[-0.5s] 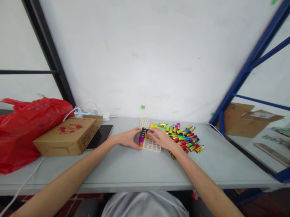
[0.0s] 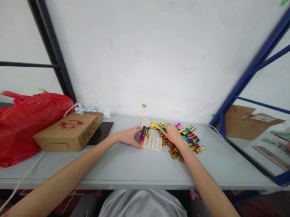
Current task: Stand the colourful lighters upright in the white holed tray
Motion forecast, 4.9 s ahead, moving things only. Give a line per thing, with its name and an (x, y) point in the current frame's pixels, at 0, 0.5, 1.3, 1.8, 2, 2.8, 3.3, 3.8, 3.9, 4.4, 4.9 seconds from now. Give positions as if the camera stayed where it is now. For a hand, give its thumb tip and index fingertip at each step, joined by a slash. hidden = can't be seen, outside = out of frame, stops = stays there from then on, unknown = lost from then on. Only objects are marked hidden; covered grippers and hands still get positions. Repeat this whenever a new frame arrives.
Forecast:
green and gold lighter: (160, 128) (163, 126) (161, 130) (158, 129) (152, 135) (147, 134) stops
red and gold lighter: (155, 128) (155, 128) (155, 128) (155, 128) (155, 128) (155, 128) (155, 128) (155, 128) (157, 128) (158, 124) (161, 125)
right hand: (161, 130)/(160, 129) (164, 119)/(161, 122) (156, 129)/(158, 134) (155, 127)/(155, 131) (152, 129)/(155, 136) (145, 135)/(148, 137) (165, 128)/(165, 128) (159, 130)/(158, 128) (160, 129)/(159, 129) (159, 126)/(158, 124) (164, 119)/(161, 119)

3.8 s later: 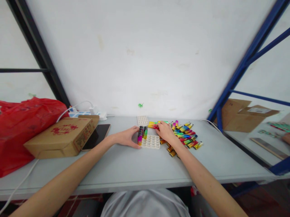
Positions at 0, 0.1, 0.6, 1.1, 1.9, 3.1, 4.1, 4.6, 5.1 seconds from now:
red and gold lighter: (154, 127) (154, 127) (155, 123) (157, 124) (160, 127) (147, 134) (144, 135) stops
silver and gold lighter: (198, 145) (198, 145) (198, 145) (198, 145) (198, 145) (198, 145) (198, 145) (198, 145) (191, 132)
right hand: (157, 129)/(156, 127) (158, 128)/(157, 127) (157, 125)/(156, 123) (160, 117)/(158, 118) (154, 125)/(157, 133) (146, 130)/(149, 136) (143, 134)/(147, 134) (161, 120)/(162, 125) (190, 124)/(192, 124)

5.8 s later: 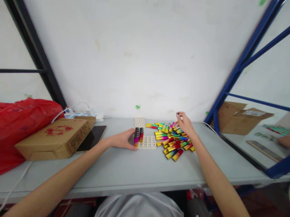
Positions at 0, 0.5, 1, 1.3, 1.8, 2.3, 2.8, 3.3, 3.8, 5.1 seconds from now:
silver and gold lighter: (179, 118) (155, 133) (155, 133) (155, 133) (151, 134) (145, 139) (141, 140) stops
right hand: (177, 116)/(176, 114) (152, 124)/(158, 136) (152, 125)/(156, 137) (152, 125)/(156, 137) (150, 127)/(147, 134) (145, 132)/(148, 135) (140, 138)/(147, 140) (170, 124)/(170, 121) (160, 126)/(160, 123) (161, 122)/(161, 123)

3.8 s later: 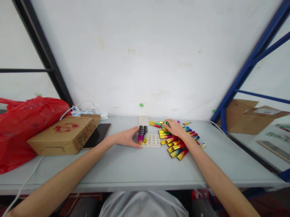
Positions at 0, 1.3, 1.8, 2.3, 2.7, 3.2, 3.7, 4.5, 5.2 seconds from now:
green and gold lighter: (164, 123) (165, 120) (164, 127) (160, 130) (155, 131) (147, 139) (146, 140) (142, 139) (142, 139)
purple and gold lighter: hidden hidden hidden (175, 127) (175, 127) (175, 127) (175, 127) (175, 126) (170, 124)
right hand: (164, 124)/(164, 122) (165, 121)/(165, 121) (162, 118)/(160, 124) (155, 128)/(161, 134) (152, 130)/(154, 135) (148, 134)/(154, 140) (145, 139)/(148, 141) (173, 125)/(175, 125) (168, 120)/(167, 122)

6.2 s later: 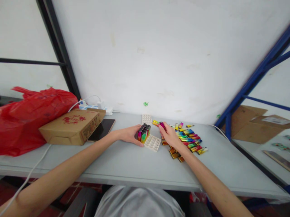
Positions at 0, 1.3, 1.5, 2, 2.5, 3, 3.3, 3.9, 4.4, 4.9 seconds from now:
purple and gold lighter: (163, 127) (152, 132) stops
purple and gold lighter: (181, 125) (181, 125) (181, 125) (181, 125) (181, 125) (178, 122) (171, 124) (167, 128) (166, 128) (161, 129)
right hand: (159, 125)/(160, 131) (150, 133)/(153, 136) (152, 133)/(155, 137) (179, 125)/(177, 127) (179, 126)/(180, 123) (174, 118)/(173, 120) (165, 119)/(170, 128) (161, 125)/(166, 133) (161, 126)/(164, 133) (157, 128)/(157, 133)

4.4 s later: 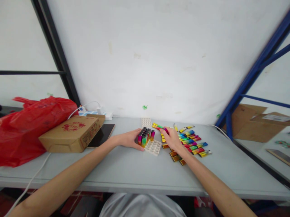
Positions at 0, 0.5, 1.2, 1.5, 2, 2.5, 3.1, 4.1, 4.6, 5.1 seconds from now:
purple and gold lighter: (166, 131) (161, 132) (153, 135) (153, 136) (153, 136) (150, 135) stops
red and gold lighter: (156, 127) (156, 127) (156, 127) (156, 127) (156, 127) (156, 127) (158, 126) (167, 122) (161, 130) (156, 129)
right hand: (160, 129)/(165, 136) (157, 131)/(157, 136) (151, 134)/(155, 138) (150, 135)/(155, 140) (150, 137)/(156, 140) (162, 126)/(163, 130) (158, 128)/(158, 128) (162, 118)/(163, 126) (156, 128)/(161, 135) (154, 130)/(154, 133)

